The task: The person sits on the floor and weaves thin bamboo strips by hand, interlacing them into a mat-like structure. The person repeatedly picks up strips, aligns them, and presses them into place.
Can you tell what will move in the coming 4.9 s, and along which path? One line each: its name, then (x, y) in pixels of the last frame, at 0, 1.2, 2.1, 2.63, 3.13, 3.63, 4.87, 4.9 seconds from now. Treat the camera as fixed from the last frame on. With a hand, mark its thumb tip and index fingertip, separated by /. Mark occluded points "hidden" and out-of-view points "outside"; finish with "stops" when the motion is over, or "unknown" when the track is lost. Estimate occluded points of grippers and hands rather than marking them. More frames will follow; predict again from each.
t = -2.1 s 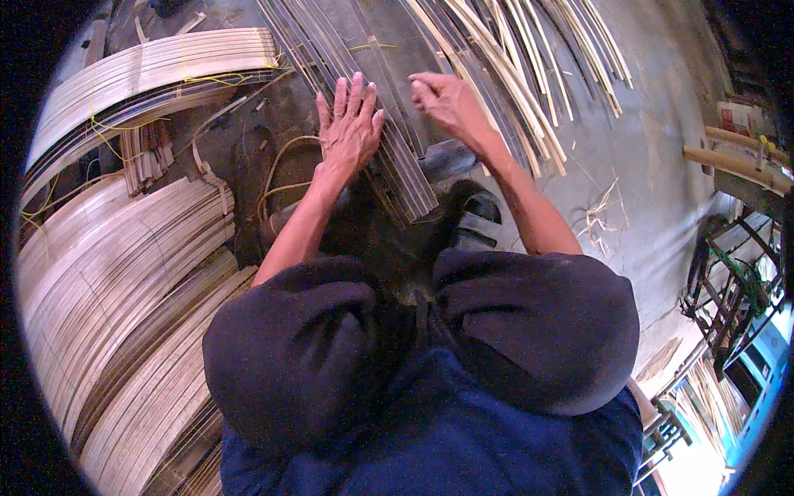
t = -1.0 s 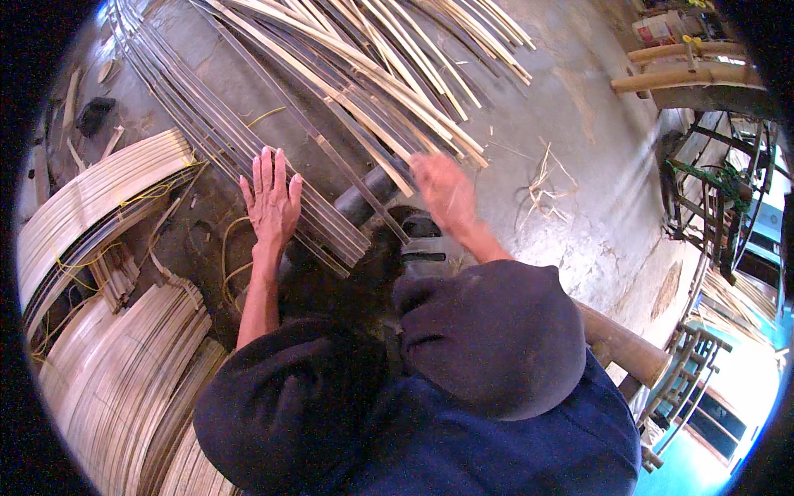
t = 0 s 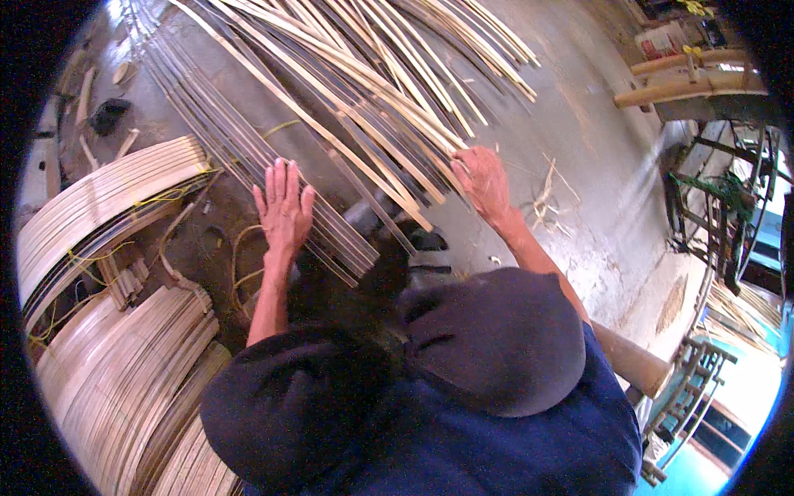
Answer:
wide pale bamboo strip: (360, 74) (319, 80) (310, 93) (253, 88) (253, 88) hidden hidden hidden
dark bamboo strip: hidden hidden hidden (320, 42) (269, 47) (225, 68) (214, 129) (213, 131)
right hand: (456, 164)/(458, 152) (418, 164)/(430, 158) (418, 150)/(424, 149) (426, 138)/(432, 137) (401, 158)/(400, 167) (394, 171)/(392, 177) (344, 201)/(338, 182) (344, 200)/(337, 180)

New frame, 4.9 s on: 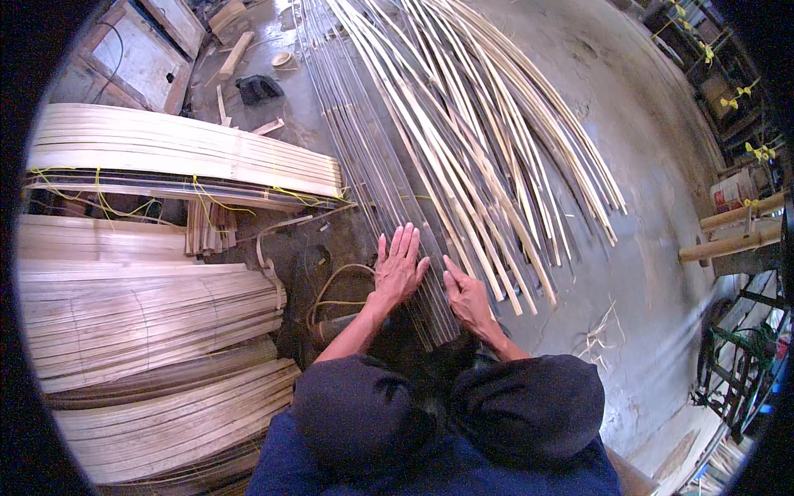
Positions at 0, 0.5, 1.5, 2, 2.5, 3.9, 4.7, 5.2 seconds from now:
dark bamboo strip: (387, 174) (392, 179) (428, 237) (438, 226) (438, 226) (438, 226) hidden hidden
dark bamboo strip: hidden hidden hidden (480, 225) (492, 219) (447, 136) (392, 170) (414, 218)
right hand: (447, 275)/(446, 257) (440, 272)/(436, 255) (431, 261)/(427, 250) (524, 302)/(528, 311) (541, 312)/(542, 320) (505, 249)/(503, 259) (455, 278)/(455, 258) (442, 278)/(438, 260)

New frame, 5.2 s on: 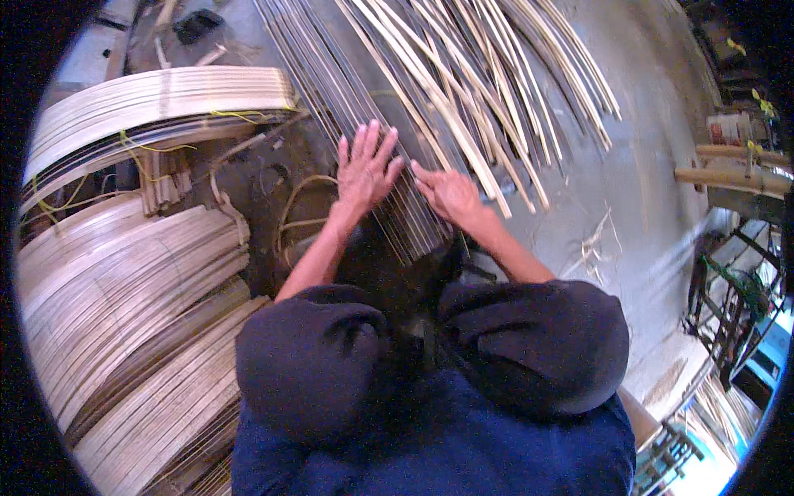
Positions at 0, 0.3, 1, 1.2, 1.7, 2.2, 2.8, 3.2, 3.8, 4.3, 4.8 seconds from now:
dark bamboo strip: (382, 122) (391, 131) (394, 144) (395, 144) (377, 112) (365, 98) (383, 128) (389, 128) (369, 105) hidden hidden
dark bamboo strip: hidden hidden hidden hidden hidden hidden hidden hidden (457, 74) (389, 46) (361, 76)
left hand: (400, 162)/(392, 130) (400, 159)/(396, 127) (393, 154)/(376, 124) (398, 155)/(376, 124) (406, 159)/(394, 126) (403, 160)/(385, 129) (397, 156)/(393, 127) stops
right hand: (419, 185)/(413, 165) (414, 173)/(413, 157) (410, 178)/(416, 168) (410, 176)/(416, 164) (413, 175)/(430, 174) (418, 167)/(418, 149) (409, 166)/(406, 150) (409, 166)/(403, 153) (510, 151)/(514, 150) (474, 170)/(471, 176) (427, 166)/(426, 149)

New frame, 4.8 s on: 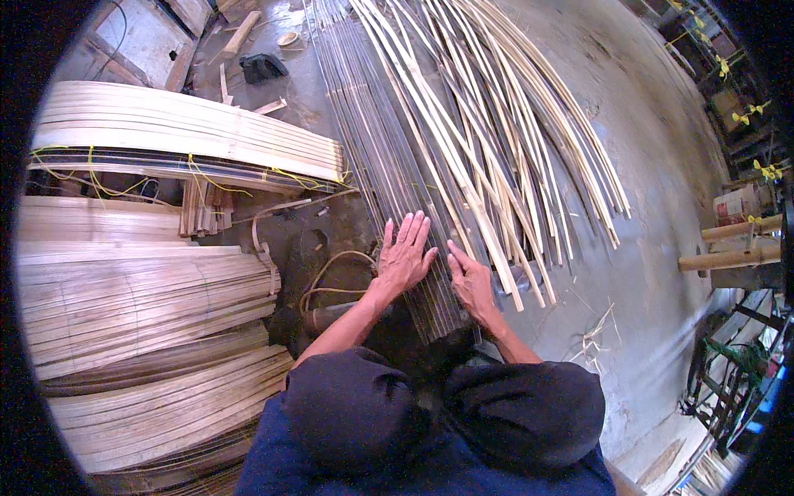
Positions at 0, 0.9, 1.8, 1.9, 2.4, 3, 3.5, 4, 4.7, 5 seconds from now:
dark bamboo strip: (403, 167) (423, 213) (432, 229) (430, 228) (428, 229) (431, 235) (432, 235) (426, 228) hidden hidden
dark bamboo strip: hidden hidden hidden hidden hidden hidden hidden hidden (460, 230) (439, 187)
right hand: (450, 259)/(451, 243) (447, 267)/(444, 250) (445, 265)/(444, 248) (448, 263)/(447, 253) (454, 333)/(455, 330) (446, 331)/(444, 333) (453, 325)/(447, 329) (495, 340)/(497, 347) (497, 345)/(497, 346) (487, 313)/(479, 318)

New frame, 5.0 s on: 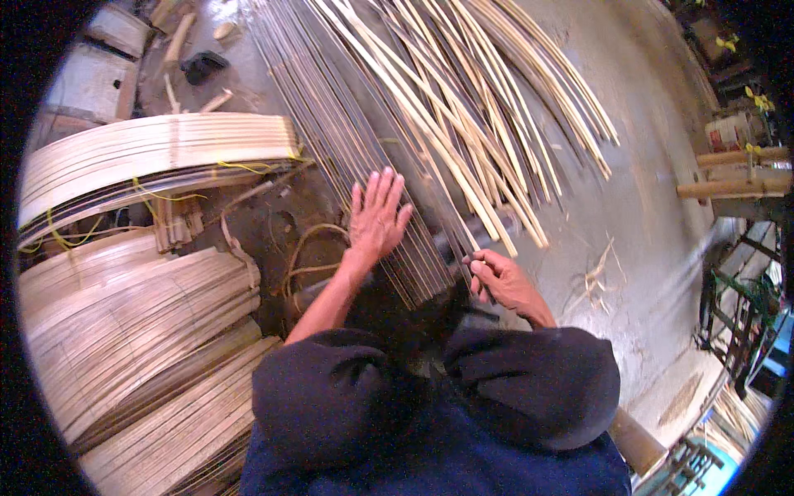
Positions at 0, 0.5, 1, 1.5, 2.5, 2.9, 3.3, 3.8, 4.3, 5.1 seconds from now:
dark bamboo strip: (399, 139) (364, 131) (368, 126) (377, 142) (403, 188) (403, 188) (404, 188) (367, 145) hidden hidden
dark bamboo strip: hidden hidden hidden hidden hidden hidden hidden (395, 128) (375, 144) (375, 143)
right hand: (472, 266)/(465, 272) (438, 237)/(438, 212) (433, 240)/(431, 212) (431, 234)/(426, 212) (453, 273)/(457, 269) (449, 267)/(455, 260) (447, 267)/(454, 259) (462, 234)/(461, 238) (445, 251)/(436, 229) (475, 214)/(486, 208)

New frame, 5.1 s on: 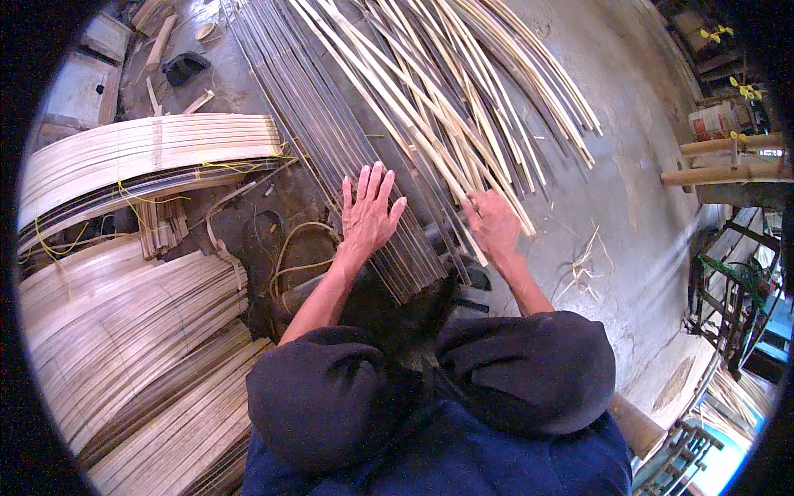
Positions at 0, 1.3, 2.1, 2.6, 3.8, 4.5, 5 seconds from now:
dark bamboo strip: (403, 112) (338, 118) (341, 125) (358, 129) (411, 188) stops
thin bamboo strip: hidden hidden (389, 123) (389, 123) (431, 171) (437, 166) (413, 157)
right hand: (462, 206)/(473, 200) (431, 231)/(430, 227) (421, 218)/(416, 195) (418, 213)/(411, 195) (477, 264)/(473, 270) (493, 250)/(489, 249) (482, 213)/(488, 199)

